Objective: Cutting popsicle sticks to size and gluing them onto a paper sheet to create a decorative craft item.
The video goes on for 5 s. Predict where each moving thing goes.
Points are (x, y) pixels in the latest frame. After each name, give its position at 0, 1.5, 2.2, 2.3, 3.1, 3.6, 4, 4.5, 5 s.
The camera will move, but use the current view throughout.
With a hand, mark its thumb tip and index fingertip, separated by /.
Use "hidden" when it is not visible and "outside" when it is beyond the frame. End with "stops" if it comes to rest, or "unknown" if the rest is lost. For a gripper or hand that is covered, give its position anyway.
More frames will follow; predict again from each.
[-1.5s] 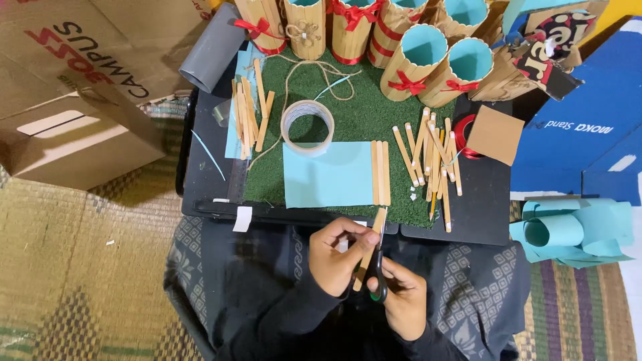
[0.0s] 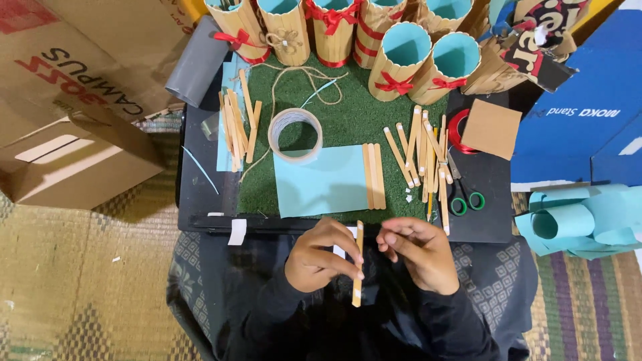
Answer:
wooden popsicle stick: (358, 264) (345, 188) (349, 193) (349, 191) (351, 200) (344, 202) (336, 195) (335, 188) (337, 182)
left hand: (356, 271)/(362, 281) (364, 198)/(362, 201) (364, 197)/(360, 206) (365, 197)/(361, 206) (370, 195)/(363, 199) (365, 198)/(361, 205) (361, 198)/(361, 202) (367, 203)/(359, 189) (358, 201)/(337, 162)
right hand: (389, 238)/(385, 223) (366, 212)/(370, 209) (371, 211)/(375, 212) (373, 209)/(375, 210) (378, 189)/(383, 193) (374, 199)/(375, 204) (376, 203)/(374, 205) (369, 207)/(376, 198) (368, 204)/(380, 203)

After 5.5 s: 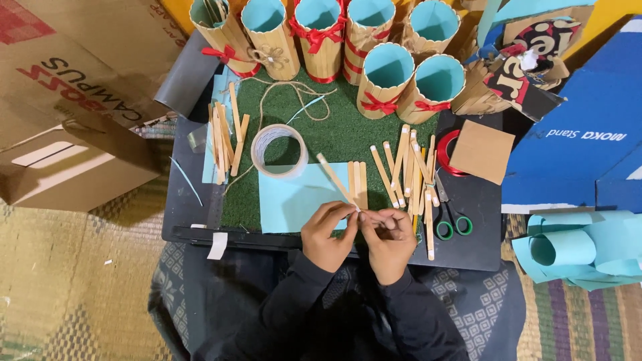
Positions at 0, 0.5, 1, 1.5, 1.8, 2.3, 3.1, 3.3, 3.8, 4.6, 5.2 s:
wooden popsicle stick: (338, 182) (344, 179) (343, 180) (342, 181) (341, 181) (340, 179) (342, 184) (340, 185) (360, 235) (360, 235) (383, 222)
left hand: (356, 211)/(359, 206) (354, 209)/(354, 204) (354, 211)/(355, 206) (352, 210)/(352, 206) (352, 208)/(351, 206) (352, 208)/(352, 203) (340, 205)/(345, 199) (317, 183)/(311, 169) (357, 217)/(353, 204) (352, 212)/(347, 204) (346, 238)/(348, 243)
right hand: (359, 215)/(378, 213) (356, 218)/(374, 211) (357, 217)/(374, 214) (356, 216)/(376, 221) (354, 215)/(376, 220) (360, 210)/(380, 218) (366, 212)/(388, 212) (363, 214)/(386, 214) (357, 228)/(356, 219) (359, 223)/(356, 218) (390, 208)/(385, 206)

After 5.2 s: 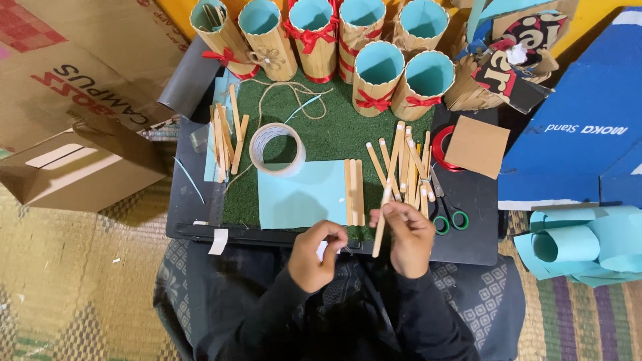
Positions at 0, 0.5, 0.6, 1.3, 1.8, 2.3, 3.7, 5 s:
wooden popsicle stick: (382, 222) (362, 234) (360, 237) (352, 226) (350, 226) (350, 224) (347, 225) (393, 224)
left hand: (345, 236)/(347, 242) (317, 207)/(326, 200) (330, 213)/(338, 197) (350, 223)/(345, 214) (348, 225)/(343, 214) (344, 220)/(341, 212) (341, 221)/(340, 223) (336, 202)/(337, 200)
right hand: (389, 207)/(385, 205) (355, 225)/(357, 218) (352, 227)/(354, 221) (352, 232)/(353, 227) (352, 232)/(350, 227) (354, 231)/(350, 227) (350, 232)/(349, 227) (394, 215)/(395, 209)

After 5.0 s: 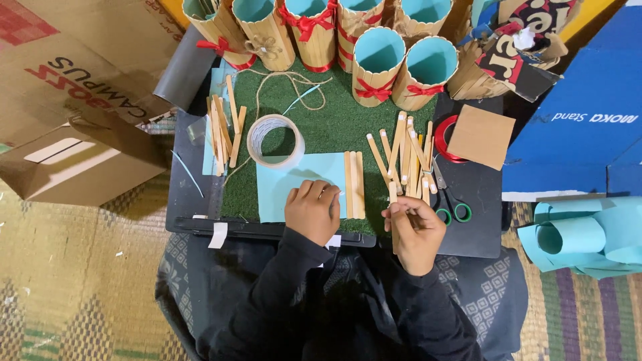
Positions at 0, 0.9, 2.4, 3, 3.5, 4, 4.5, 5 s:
wooden popsicle stick: (394, 216) (399, 216) (331, 184) (340, 187) stops
left hand: (336, 194)/(337, 192) (367, 206)/(367, 207) (320, 166)/(324, 170) (334, 170)/(334, 168) (334, 172)/(335, 168) (337, 172)/(336, 169) (340, 171)/(337, 168) (342, 170)/(338, 169)
right hand: (396, 207)/(396, 201) (400, 206)/(400, 201) (365, 207)/(363, 195) (362, 212)/(359, 199) stops

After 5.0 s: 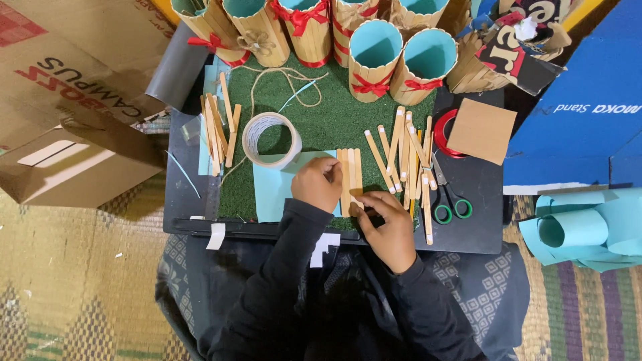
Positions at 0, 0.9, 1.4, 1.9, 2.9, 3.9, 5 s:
wooden popsicle stick: (380, 161) (380, 161) (380, 161) (380, 161) (380, 161) (380, 161) (304, 225)
left hand: (340, 167)/(336, 165) (344, 175)/(336, 165) (347, 179)/(341, 160) (347, 174)/(346, 162) (338, 183)/(344, 165) (304, 211)/(310, 199) (319, 227)/(318, 211)
right hand: (359, 210)/(358, 196) (355, 210)/(353, 198) (349, 217)/(347, 211) (339, 222)/(349, 221) (384, 214)/(381, 201) (425, 177)/(431, 176) (332, 236)/(332, 239)

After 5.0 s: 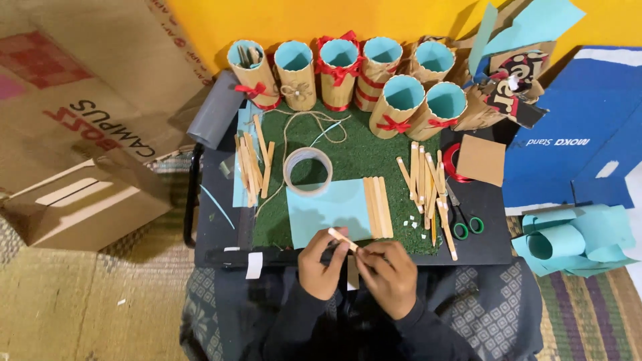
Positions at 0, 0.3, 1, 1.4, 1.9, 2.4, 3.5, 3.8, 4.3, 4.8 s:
wooden popsicle stick: (344, 240) (342, 277) (356, 274) (358, 277) (359, 276) (352, 298) (367, 280) (366, 278) (363, 298) (364, 290)
left hand: (347, 246)/(345, 231) (343, 262)/(346, 243) (354, 286)/(359, 275) (354, 289)/(359, 277) (355, 286)/(360, 279) (356, 282)/(358, 273) (365, 289)/(370, 277) (365, 288)/(368, 279) stops
right hand: (359, 252)/(363, 253) (362, 261)/(361, 246) (365, 276)/(366, 268) (366, 279)/(373, 276) (369, 272)/(376, 269) (405, 253)/(406, 247) (377, 281)/(383, 274) (376, 282)/(378, 269) (374, 284)/(372, 274) (371, 284)/(371, 273)

